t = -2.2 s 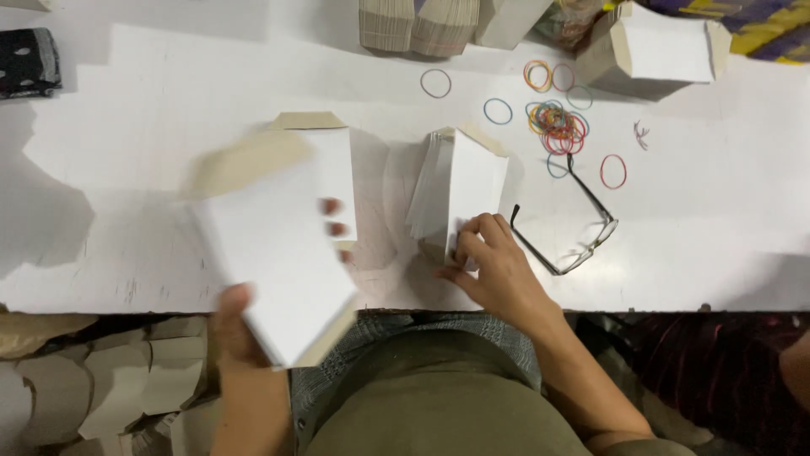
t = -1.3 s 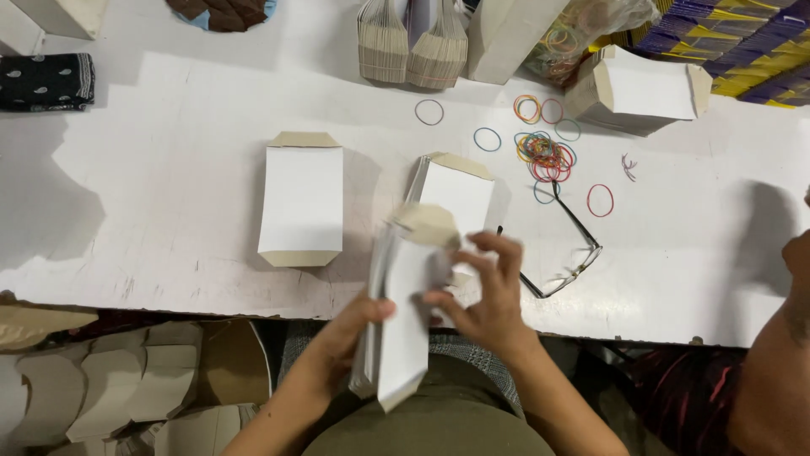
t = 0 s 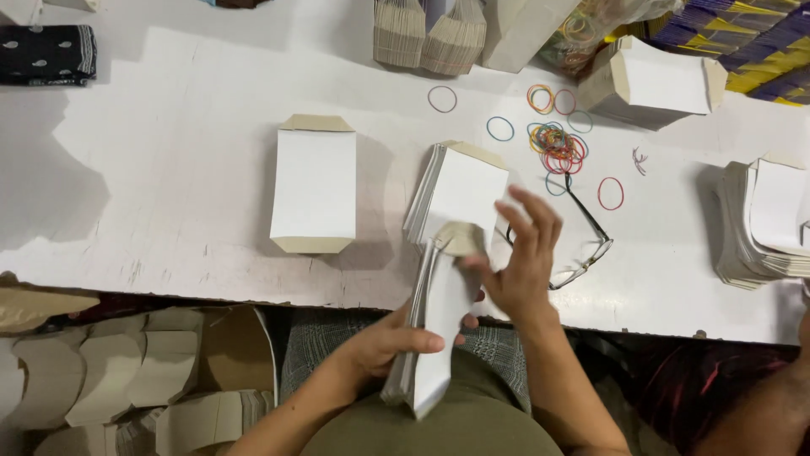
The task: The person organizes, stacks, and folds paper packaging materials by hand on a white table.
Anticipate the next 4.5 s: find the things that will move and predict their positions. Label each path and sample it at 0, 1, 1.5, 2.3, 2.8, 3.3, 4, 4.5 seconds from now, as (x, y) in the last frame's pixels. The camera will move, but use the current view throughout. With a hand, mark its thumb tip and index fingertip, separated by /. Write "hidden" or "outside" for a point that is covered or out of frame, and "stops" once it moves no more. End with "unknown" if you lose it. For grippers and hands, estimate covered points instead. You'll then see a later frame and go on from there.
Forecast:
curved stack of white paper sleeves with tan flaps: (437, 317) (441, 307) (359, 251) (357, 244) (449, 341) (438, 325) (380, 251) (415, 284)
left hand: (431, 339)/(456, 276) (444, 340)/(460, 272) (366, 275)/(392, 219) (378, 282)/(376, 206) (450, 386)/(476, 289) (452, 365)/(465, 280) (390, 273)/(413, 227) (418, 312)/(437, 259)
right hand: (453, 260)/(498, 211) (480, 235)/(527, 199) (433, 291)/(460, 284) (445, 283)/(458, 273) (514, 219)/(524, 207) (478, 250)/(482, 223) (424, 323)/(454, 313) (463, 248)/(469, 227)

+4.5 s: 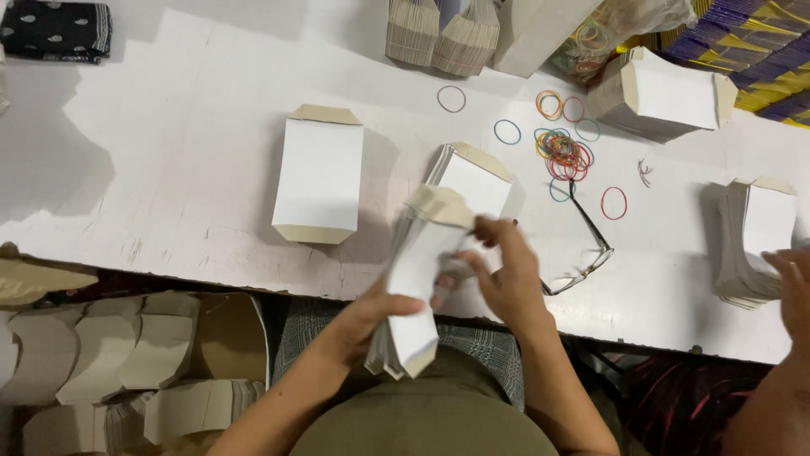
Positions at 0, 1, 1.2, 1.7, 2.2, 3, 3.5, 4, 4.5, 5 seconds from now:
curved stack of white paper sleeves with tan flaps: (418, 281) (373, 247) (399, 249) (409, 276) (385, 249) (414, 280) (392, 255) (409, 272) (388, 253) (435, 297)
left hand: (420, 309)/(439, 258) (379, 274)/(392, 217) (390, 268)/(418, 232) (414, 307)/(431, 250) (372, 252)/(411, 234) (419, 312)/(431, 263) (400, 271)/(418, 247) (418, 312)/(428, 237) (399, 288)/(400, 220) (431, 324)/(461, 292)
right hand: (467, 248)/(473, 227) (438, 299)/(458, 289) (406, 355)/(433, 331) (454, 265)/(467, 230) (434, 308)/(467, 305) (465, 264)/(471, 233) (422, 329)/(448, 318) (455, 272)/(463, 234) (443, 283)/(449, 265) (466, 261)/(489, 239)

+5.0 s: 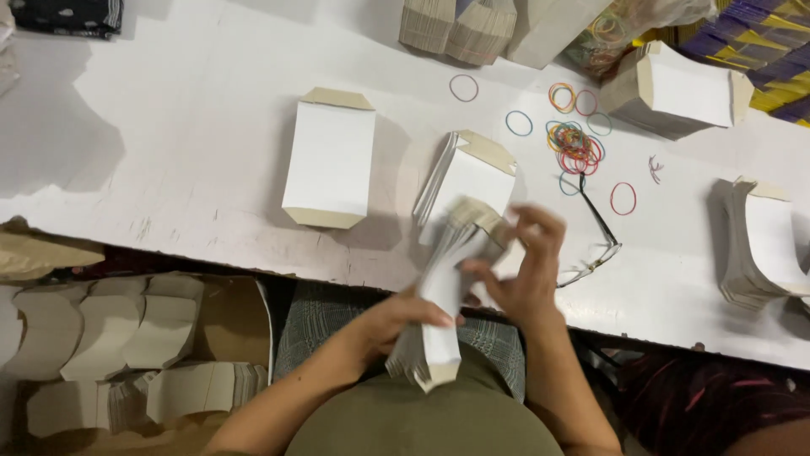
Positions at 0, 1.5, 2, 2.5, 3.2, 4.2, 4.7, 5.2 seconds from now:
curved stack of white paper sleeves with tan flaps: (443, 291) (165, 178) (186, 185) (183, 182) (215, 177) (339, 154) (332, 180) (347, 218)
flat stack of white paper sleeves with tan flaps: (329, 157) (329, 157) (329, 157) (329, 157) (329, 157) (329, 157) (329, 157) (318, 199)
left hand: (439, 317)/(469, 288) (195, 237)/(65, 229) (214, 238)/(91, 221) (224, 239)/(39, 249) (184, 241)/(195, 226) (345, 289)/(301, 231) (285, 283)/(258, 275) (286, 265)/(250, 238)
right hand: (477, 255)/(502, 233) (236, 176)/(197, 100) (266, 176)/(217, 116) (270, 174)/(216, 107) (227, 151)/(239, 97) (327, 135)/(331, 91) (313, 163)/(329, 116) (358, 189)/(348, 131)

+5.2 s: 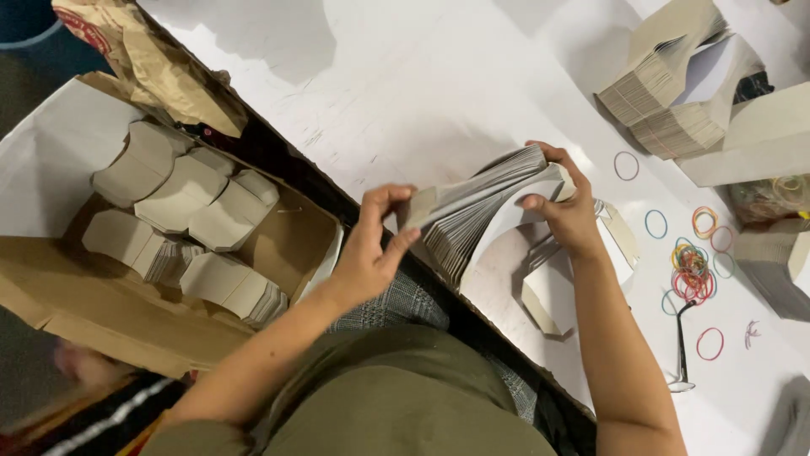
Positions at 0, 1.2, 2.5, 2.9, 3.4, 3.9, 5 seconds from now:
curved stack of white paper sleeves with tan flaps: (491, 222) (514, 226) (479, 200) (477, 179) (480, 208) (486, 196) (462, 167)
flat stack of white paper sleeves with tan flaps: (471, 190) (549, 215) (533, 168) hidden hidden hidden hidden
left hand: (418, 230)/(405, 190) (472, 289)/(444, 214) (446, 244)/(396, 117) (445, 230)/(390, 123) (450, 242)/(434, 133) (456, 234)/(408, 124) (438, 213)/(385, 160)
right hand: (517, 203)/(528, 147) (514, 237)/(544, 163) (513, 240)/(562, 141) (507, 241)/(556, 141) (516, 251)/(558, 142) (507, 239)/(551, 146) (498, 143)/(518, 124)

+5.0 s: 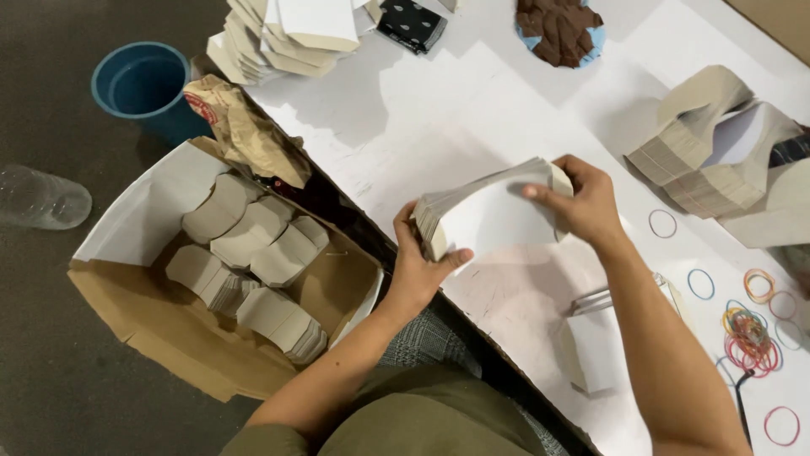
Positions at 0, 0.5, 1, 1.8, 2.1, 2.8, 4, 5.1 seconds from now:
curved stack of white paper sleeves with tan flaps: (491, 213) (487, 187) (480, 178) stops
white paper sleeve with tan flaps: hidden hidden (637, 330) (620, 333) (612, 331) (552, 316) (551, 280) (543, 282)
left hand: (467, 251)/(422, 206) (472, 246)/(460, 223) (469, 260)/(462, 219) (567, 318)/(580, 312) (558, 302)/(570, 298) (548, 277)/(593, 311) (523, 234)/(585, 262) (530, 243)/(562, 262)
right hand: (524, 192)/(544, 177) (486, 164)/(514, 139) (558, 323)/(589, 298) (559, 371)/(570, 356) (559, 372)/(572, 368) (523, 365)/(524, 349) (571, 364)/(588, 351) (506, 357)/(524, 337)

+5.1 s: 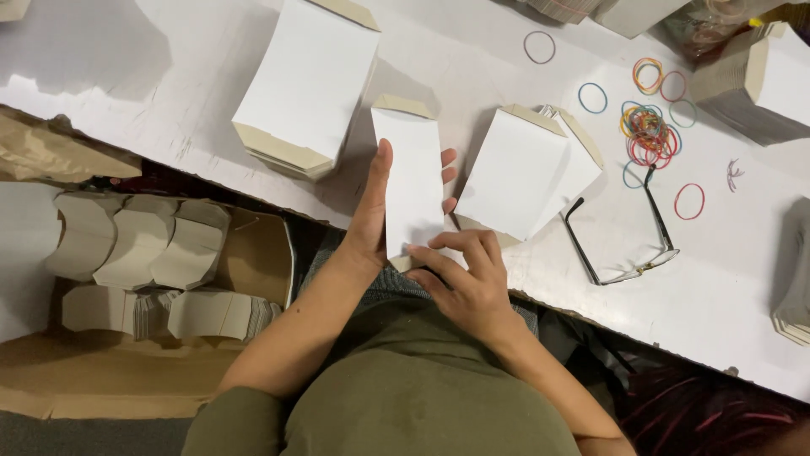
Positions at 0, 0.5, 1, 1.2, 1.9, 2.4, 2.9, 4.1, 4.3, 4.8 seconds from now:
curved stack of white paper sleeves with tan flaps: (308, 82) (308, 82) (308, 82) (308, 82) (308, 82) (308, 82) (308, 82) (308, 82) (308, 82) (330, 75)
white paper sleeve with tan flaps: (411, 181) (415, 180) (407, 178) (408, 179) (484, 222) (442, 201) (426, 198) (480, 190) (483, 190) (460, 183)
left hand: (376, 145)/(435, 143) (384, 163)/(435, 134) (356, 159)/(435, 126) (362, 167)/(435, 129) (485, 296)/(491, 180) (435, 264)/(456, 148) (390, 196)/(462, 159) (445, 173)/(467, 164) (457, 168)/(449, 141) (323, 172)/(302, 128)
right hand: (412, 273)/(417, 248) (412, 278)/(431, 271) (425, 267)/(446, 252) (426, 270)/(447, 255) (445, 267)/(449, 260) (442, 273)/(448, 262) (428, 273)/(434, 264) (398, 185)/(390, 165) (351, 128)/(342, 119) (340, 144)/(337, 137)

